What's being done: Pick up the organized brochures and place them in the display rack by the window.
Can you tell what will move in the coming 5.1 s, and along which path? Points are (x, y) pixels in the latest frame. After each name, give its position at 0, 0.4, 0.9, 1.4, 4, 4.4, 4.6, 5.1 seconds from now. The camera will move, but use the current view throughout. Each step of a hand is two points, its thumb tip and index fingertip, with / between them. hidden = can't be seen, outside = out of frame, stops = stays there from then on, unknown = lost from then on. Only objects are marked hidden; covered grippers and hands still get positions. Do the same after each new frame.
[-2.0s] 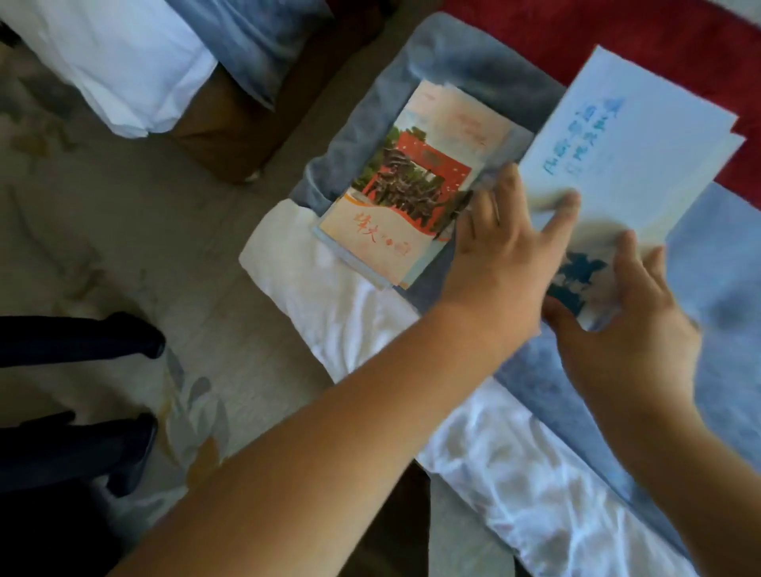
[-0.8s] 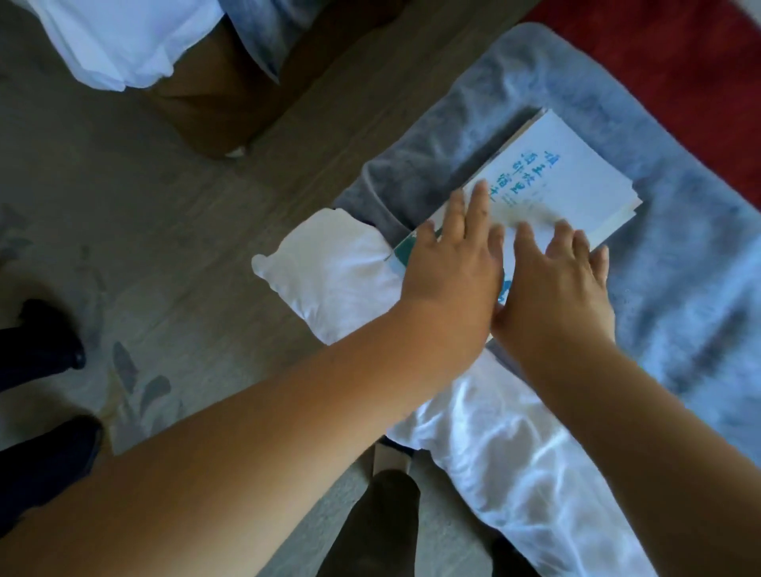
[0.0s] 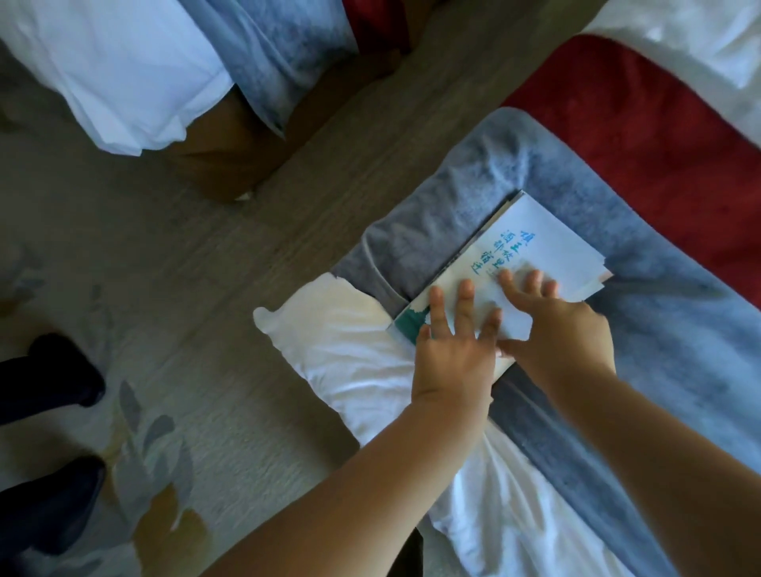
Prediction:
white and blue brochure stack: (505, 285) (506, 299) (530, 322) (648, 392) hidden hidden hidden hidden
left hand: (491, 367)/(496, 299) (451, 322)/(452, 278) (485, 297)/(460, 281) (601, 395)/(563, 340) unknown
right hand: (486, 339)/(500, 262) (506, 376)/(530, 337) (562, 348)/(604, 316) (672, 435)/(745, 400) unknown

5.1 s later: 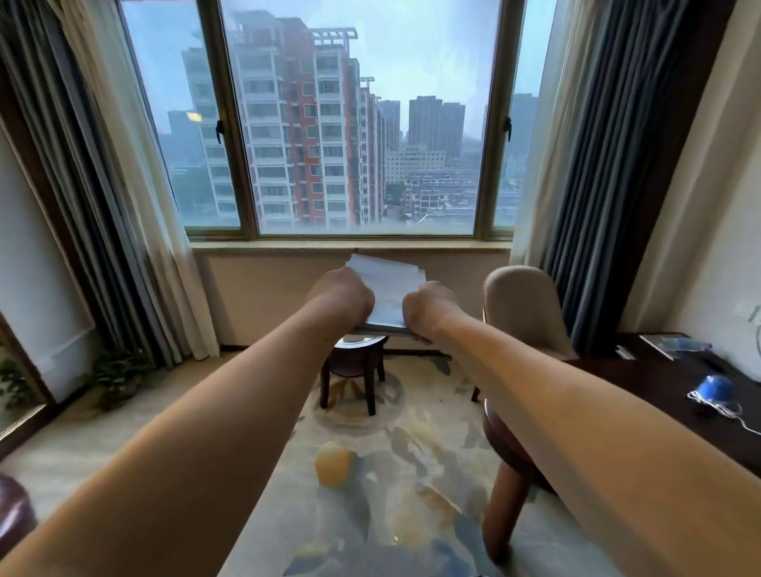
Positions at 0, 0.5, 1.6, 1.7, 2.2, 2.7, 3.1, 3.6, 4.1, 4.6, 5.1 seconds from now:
white and blue brochure stack: (388, 292) (374, 243) (349, 221) (350, 223) (351, 250) (350, 284) (358, 313) (353, 327) (354, 327) (353, 325) (352, 311)
left hand: (352, 294)/(353, 302) (355, 250)/(355, 254) (338, 224)/(336, 226) (339, 226)/(338, 228) (345, 257)/(345, 250) (346, 296)/(346, 285) (351, 323)/(355, 314) (344, 339)/(350, 328) (345, 338)/(349, 328) (349, 330)/(344, 324) (348, 315)/(337, 303)
right hand: (420, 306)/(415, 315) (396, 253)/(396, 257) (362, 225)/(362, 224) (363, 227)/(364, 225) (358, 259)/(363, 250) (357, 294)/(357, 282) (365, 322)/(364, 313) (361, 337)/(359, 326) (364, 336)/(358, 328) (360, 330)/(361, 327) (359, 315)/(364, 315)

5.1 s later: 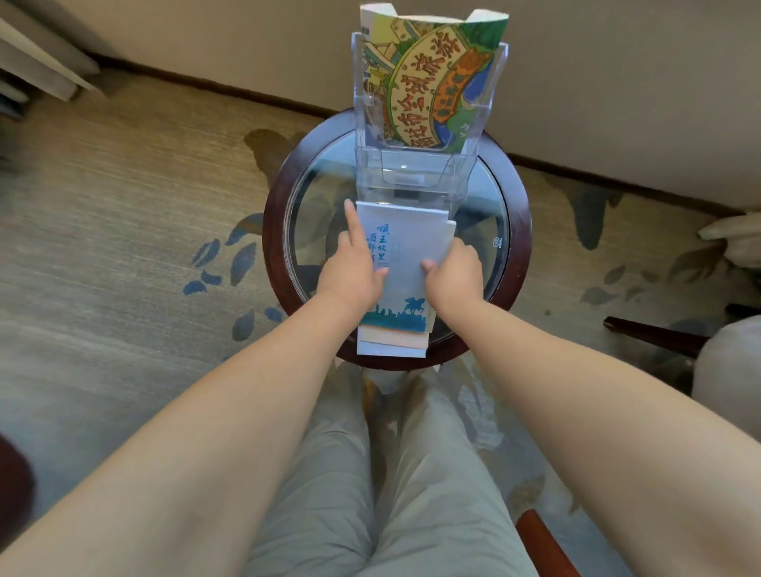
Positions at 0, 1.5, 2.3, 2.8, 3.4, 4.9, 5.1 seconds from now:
white and blue brochure stack: (402, 268) (444, 48) (427, 112) (417, 105) stops
orange illustrated brochure stack: (395, 337) (395, 337) (395, 337) (395, 337) (395, 337) (415, 268) (420, 256)
left hand: (384, 266)/(344, 197) outside (374, 85)/(411, 36) (389, 150)/(410, 31) (376, 231)/(371, 154) (392, 256)/(390, 208) (395, 238)/(397, 218)
right hand: (428, 260)/(445, 251) (522, 25)/outside (472, 100)/(439, 41) (459, 158)/(454, 44) (444, 229)/(450, 143) (445, 262)/(429, 216) (457, 258)/(441, 216)

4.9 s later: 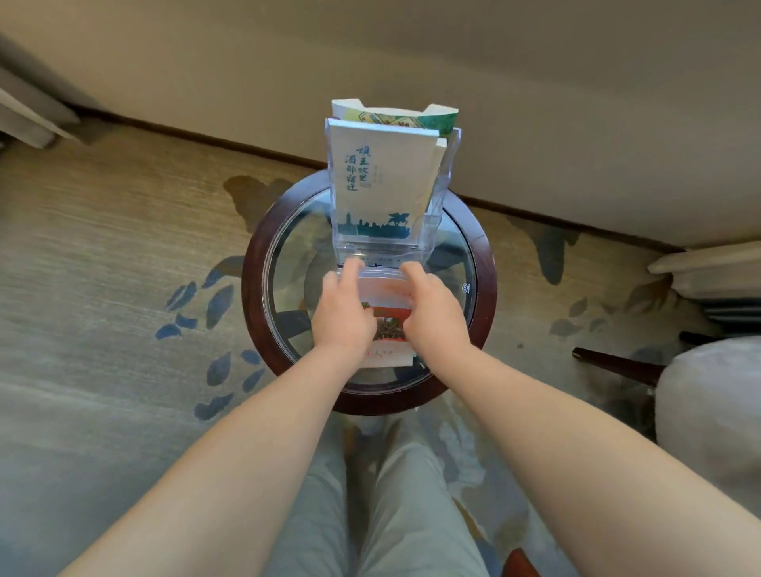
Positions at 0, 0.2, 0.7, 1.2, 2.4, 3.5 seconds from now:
orange illustrated brochure stack: (388, 321) (391, 312) (404, 335) (411, 204) (405, 199) (405, 199)
left hand: (367, 308)/(363, 264) (368, 294)/(369, 275) (359, 331)/(378, 309) (364, 196)/(380, 172) (366, 247)/(385, 168) (356, 183)/(335, 108)
right hand: (416, 313)/(399, 271) (427, 311)/(410, 274) (429, 333)/(411, 310) (443, 212)/(422, 181) (434, 251)/(433, 177) (446, 183)/(471, 112)

